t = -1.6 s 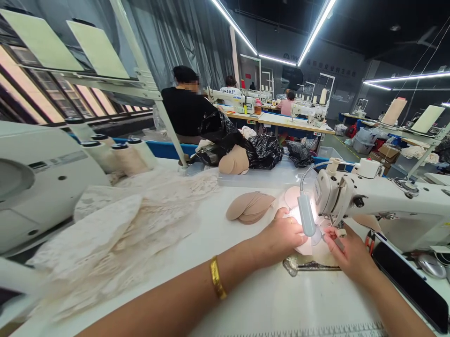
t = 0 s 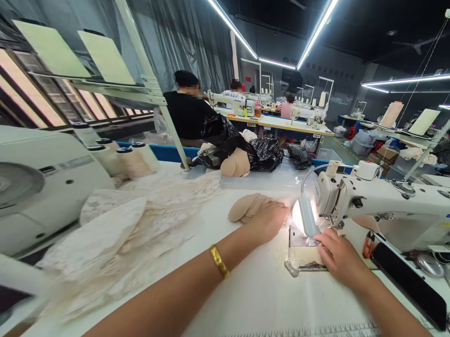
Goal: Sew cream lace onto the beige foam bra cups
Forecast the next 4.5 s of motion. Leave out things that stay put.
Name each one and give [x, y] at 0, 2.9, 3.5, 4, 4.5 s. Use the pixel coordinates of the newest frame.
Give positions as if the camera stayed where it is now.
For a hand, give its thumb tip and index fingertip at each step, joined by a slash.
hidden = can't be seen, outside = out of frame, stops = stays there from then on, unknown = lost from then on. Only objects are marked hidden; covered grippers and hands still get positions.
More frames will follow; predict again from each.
red thread snips: [368, 245] [368, 245] [368, 245] [368, 245] [359, 237]
metal tweezers: [326, 249] hidden hidden outside hidden
right hand: [322, 246]/[314, 246] [258, 313]/[253, 299] unknown

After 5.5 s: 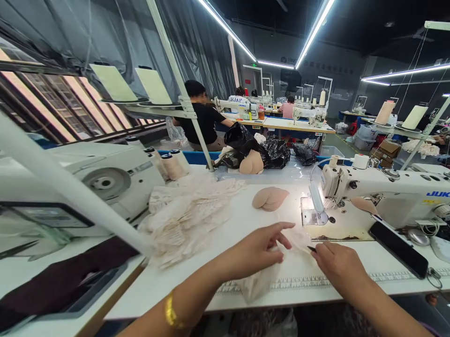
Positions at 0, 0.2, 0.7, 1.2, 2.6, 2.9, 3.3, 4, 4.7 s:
red thread snips: [314, 251] [352, 240] [367, 245] stops
cream lace piece: [271, 265] [294, 233] [296, 243] [301, 267] [289, 257] [292, 256] [297, 262] [300, 215] [310, 230]
beige foam bra cup: hidden hidden hidden hidden [273, 197] [269, 198] [296, 251] [300, 215] [310, 230]
cream lace piece: hidden [234, 233] [227, 223] stops
left hand: [282, 246]/[290, 223] [245, 214]/[249, 201] [292, 230]/[295, 237] [293, 246]/[295, 236] [276, 211]/[277, 196] [268, 196]/[266, 189] [281, 241]/[280, 243] [286, 223]/[286, 230] [302, 231]/[299, 240]
right hand: [320, 252]/[325, 258] [347, 240]/[349, 237] [315, 241]/[291, 253] [305, 243]/[304, 250] [298, 229]/[300, 235] [298, 231]/[300, 232] [314, 222]/[305, 226] [317, 228]/[308, 221] [325, 233]/[315, 238]

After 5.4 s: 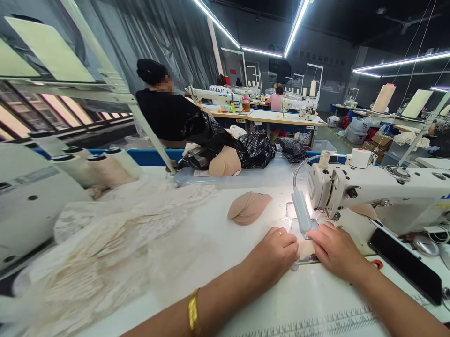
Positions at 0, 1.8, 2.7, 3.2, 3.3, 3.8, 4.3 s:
cream lace piece: [304, 247] [302, 246] [301, 244] [301, 234] [298, 242] [282, 298] [290, 291]
beige foam bra cup: [304, 247] [304, 244] [303, 243] [301, 232] [299, 242] [287, 303] [296, 295]
right hand: [317, 244]/[309, 247] [321, 242]/[312, 245] [322, 242]/[311, 242] [319, 236]/[312, 235] [311, 239]/[307, 230] [305, 307]/[299, 280] [310, 298]/[316, 252]

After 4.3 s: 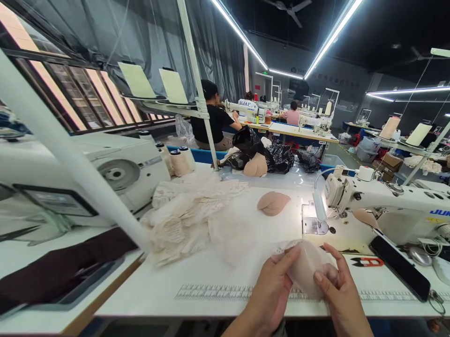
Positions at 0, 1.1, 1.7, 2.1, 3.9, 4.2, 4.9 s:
cream lace piece: [304, 265] [309, 258] [315, 275] [319, 272] [317, 254] [317, 239] [315, 230]
beige foam bra cup: [308, 268] [315, 259] [315, 255] [317, 251] [317, 240] [317, 232] [315, 230]
left hand: [301, 246]/[307, 246] [312, 240]/[314, 241] [296, 265]/[300, 277] [292, 260]/[303, 267] unknown
right hand: [319, 270]/[324, 245] [321, 266]/[332, 243] [323, 241]/[319, 251] [328, 241]/[318, 243] [336, 240]/[324, 238] [338, 231]/[328, 228] [323, 244]/[318, 238]

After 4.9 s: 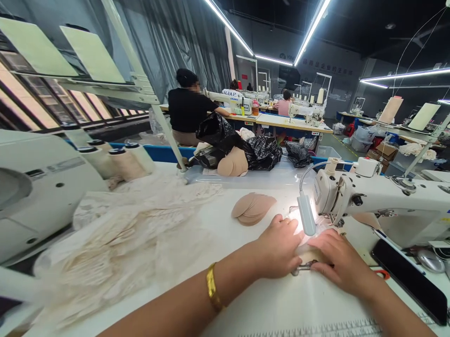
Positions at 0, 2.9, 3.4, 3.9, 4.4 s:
cream lace piece: [307, 239] [307, 233] [303, 228] [299, 217] [292, 217]
beige foam bra cup: [307, 239] [307, 233] [303, 228] [299, 217] [297, 218]
left hand: [297, 261]/[291, 255] [293, 240]/[298, 246] [303, 255]/[298, 261] [301, 232]/[301, 241] [231, 279]/[238, 270]
right hand: [317, 256]/[310, 249] [330, 237]/[324, 235] [323, 253]/[317, 260] [323, 244]/[315, 245] unknown

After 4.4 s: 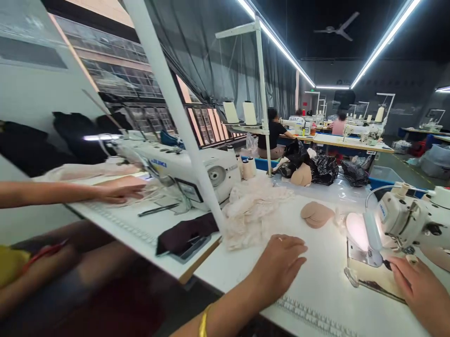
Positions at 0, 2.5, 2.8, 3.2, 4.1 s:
cream lace piece: hidden [325, 283] [325, 282] [329, 290] [330, 301]
beige foam bra cup: hidden [302, 211] [294, 208] [281, 202] [311, 252]
bunch of beige foam cups: [316, 214] [308, 213] [302, 210] [291, 205] [291, 205]
left hand: [303, 259]/[306, 255] [301, 202]/[298, 194] unknown

